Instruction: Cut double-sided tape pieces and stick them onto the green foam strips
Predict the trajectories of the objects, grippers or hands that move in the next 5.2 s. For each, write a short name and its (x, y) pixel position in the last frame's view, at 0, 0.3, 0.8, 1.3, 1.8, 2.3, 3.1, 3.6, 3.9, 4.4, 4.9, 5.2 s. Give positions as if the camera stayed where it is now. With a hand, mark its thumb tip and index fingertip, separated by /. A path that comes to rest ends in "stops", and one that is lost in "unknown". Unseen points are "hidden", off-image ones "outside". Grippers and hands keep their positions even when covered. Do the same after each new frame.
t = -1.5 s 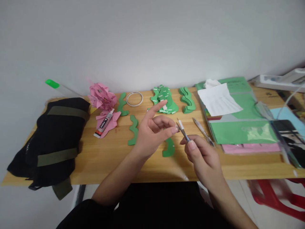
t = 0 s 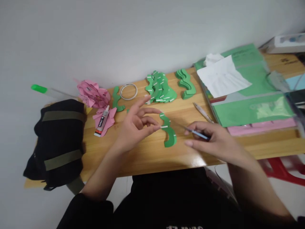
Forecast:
blue-handled thread snips: (194, 132) (183, 120) (185, 120) (175, 122) (175, 122) (185, 120) (188, 129) (179, 138) (176, 138) (175, 138) (173, 138) (186, 133)
narrow white tape piece: (164, 127) (166, 129) (174, 124) (169, 128) stops
narrow white tape piece: hidden hidden hidden hidden hidden hidden (168, 137) (166, 147) stops
white tape piece: hidden hidden hidden hidden hidden (161, 123) (156, 135) (161, 150) (159, 148) (160, 149) (162, 150) hidden
left hand: (161, 129)/(152, 97) (160, 131)/(150, 106) (169, 144)/(155, 120) (169, 143)/(154, 120) (167, 142)/(157, 124) (168, 141)/(162, 125) (160, 158)/(159, 130) (165, 165)/(165, 150) (165, 165)/(163, 147) (168, 167)/(163, 147) (174, 170)/(166, 150) (171, 164)/(162, 142)
right hand: (180, 141)/(184, 139) (168, 127)/(169, 130) (174, 123)/(177, 128) (168, 127)/(171, 133) (170, 127)/(173, 136) (177, 125)/(181, 135) (173, 134)/(176, 137) (171, 144)/(174, 148) (170, 144)/(174, 150) (170, 144)/(172, 149) (170, 144)/(173, 149) (180, 143)/(186, 147)

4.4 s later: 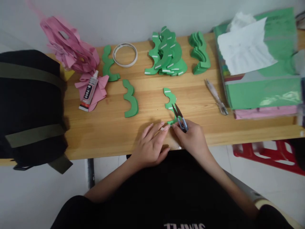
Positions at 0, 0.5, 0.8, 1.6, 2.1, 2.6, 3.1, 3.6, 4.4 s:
blue-handled thread snips: (180, 118) (177, 118) (193, 114) (195, 112) (192, 108) (192, 114) (196, 113) (206, 40) (170, 89)
wavy green foam strip: (171, 106) (171, 106) (171, 106) (172, 109) (171, 108) (176, 111) (178, 113) (174, 41) (152, 52)
narrow white tape piece: (170, 107) (170, 107) (170, 107) (171, 106) (169, 106) (174, 109) (175, 111) hidden hidden
left hand: (169, 147)/(170, 125) (175, 150)/(173, 129) (173, 145)/(169, 120) (166, 125)/(162, 101) (167, 125)/(161, 101) (169, 128)/(155, 102) (168, 130)/(156, 102) (163, 70)/(158, 21) (133, 113)/(124, 85)
right hand: (174, 125)/(174, 129) (172, 125)/(175, 130) (183, 124)/(190, 128) (184, 116)/(193, 125) (182, 114)/(179, 119) (186, 111)/(183, 123) (196, 108)/(192, 129) (190, 42)/(188, 64) (161, 97)/(164, 104)

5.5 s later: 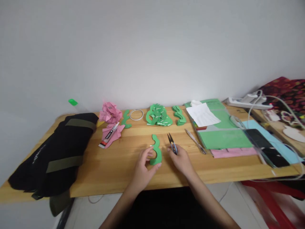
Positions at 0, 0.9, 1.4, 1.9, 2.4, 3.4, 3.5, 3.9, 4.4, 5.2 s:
blue-handled thread snips: (173, 144) (182, 143) (188, 177) (188, 175) (187, 171) (187, 171) (187, 171) (188, 171) (188, 136) (177, 144)
wavy green foam strip: (156, 150) (164, 152) stops
white tape piece: hidden hidden (173, 157) (174, 161) (175, 159) (175, 159) (175, 159) (175, 159) (172, 141) (171, 130)
left hand: (159, 162)/(153, 148) (156, 160)/(169, 152) (170, 151)/(170, 156) (173, 160)/(170, 164) (173, 158)/(171, 162) (174, 158)/(173, 160) (174, 158)/(172, 160) (175, 159)/(173, 161) (172, 143)/(169, 144) (172, 133)/(169, 135)
right hand: (167, 148)/(168, 149) (168, 152)/(171, 156) (181, 155)/(178, 152) (180, 155)/(178, 153) (179, 153)/(179, 151) (179, 153)/(178, 151) (179, 153)/(179, 152) (179, 153)/(180, 151) (190, 136)/(180, 142) (179, 144)/(173, 156)

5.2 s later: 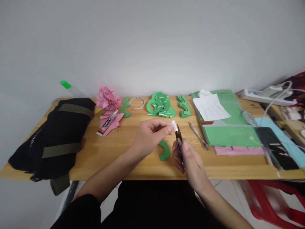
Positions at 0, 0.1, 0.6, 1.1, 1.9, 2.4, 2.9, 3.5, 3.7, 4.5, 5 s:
blue-handled thread snips: (180, 141) (180, 141) (179, 136) (178, 134) (178, 134) (181, 138) (176, 147) (179, 136) (178, 133) (175, 131) (164, 126)
white tape piece: (174, 125) (174, 125) (175, 126) (174, 125) (174, 128) (158, 122) (167, 122) (157, 128) (157, 129) (157, 129) hidden
narrow white tape piece: hidden hidden hidden hidden hidden (176, 128) (168, 140) (164, 137) (164, 138) (164, 135) (154, 131)
left hand: (176, 128)/(172, 131) (175, 128)/(172, 130) (174, 129)/(174, 131) (174, 128)/(174, 131) (174, 128)/(173, 132) (158, 126)/(157, 125) (166, 139)/(167, 125) (160, 137)/(156, 130) (160, 139)/(157, 132) (160, 142)/(157, 131) (153, 140)/(146, 121)
right hand: (183, 142)/(173, 153) (183, 141)/(174, 152) (183, 138)/(176, 149) (180, 139)/(178, 151) (180, 138)/(181, 153) (182, 144)/(180, 151) (176, 151)/(177, 155) (170, 139)/(169, 139) (168, 136)/(169, 140) (167, 134)/(168, 139) (158, 129)/(160, 135)

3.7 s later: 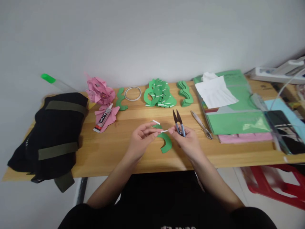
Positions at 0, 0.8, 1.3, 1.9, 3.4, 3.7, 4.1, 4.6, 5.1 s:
blue-handled thread snips: (180, 125) (176, 123) (164, 117) (159, 118) (163, 117) (172, 116) (176, 124) (173, 145) (171, 146)
white tape piece: (156, 122) (155, 121) hidden hidden hidden (151, 119) (162, 130) (163, 151) (163, 151)
narrow white tape piece: (164, 132) (164, 128) (154, 124) stops
left hand: (160, 132)/(157, 125) (160, 136)/(157, 124) (153, 133)/(144, 114) (155, 134)/(143, 113) (153, 134)/(149, 117) (153, 135)/(156, 123) (158, 145)/(158, 133) (164, 166)/(164, 156) (164, 168)/(165, 156)
right hand: (168, 129)/(170, 133) (167, 127)/(168, 131) (158, 122)/(160, 127) (155, 122)/(158, 126) (159, 121)/(162, 120) (164, 119)/(166, 125) (166, 129)/(170, 134) (169, 148)/(171, 152) (168, 148)/(169, 152)

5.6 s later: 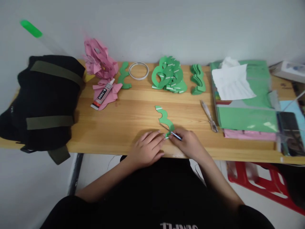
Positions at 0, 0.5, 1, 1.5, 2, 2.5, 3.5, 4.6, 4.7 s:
blue-handled thread snips: (173, 134) (173, 131) (185, 119) (176, 123) (195, 106) (210, 69) (203, 125) (199, 134) (201, 133)
roll of white double-sided tape: (139, 71) (139, 71) (139, 71) (139, 71) (143, 68) (173, 94) (175, 109) (176, 127) (176, 130)
left hand: (164, 153)/(166, 140) (165, 153)/(167, 140) (146, 110)/(149, 108) (134, 79)/(137, 81) (145, 76)/(143, 77) (178, 115)/(179, 96) (186, 109)/(181, 92) (173, 117)/(178, 118) (173, 117)/(175, 122)
right hand: (170, 135)/(169, 139) (168, 136)/(175, 140) (179, 119)/(181, 127) (171, 126)/(179, 135) (187, 108)/(187, 121) (189, 81)/(180, 98) (180, 134)/(174, 129) (185, 140)/(183, 144) (189, 142)/(185, 144)

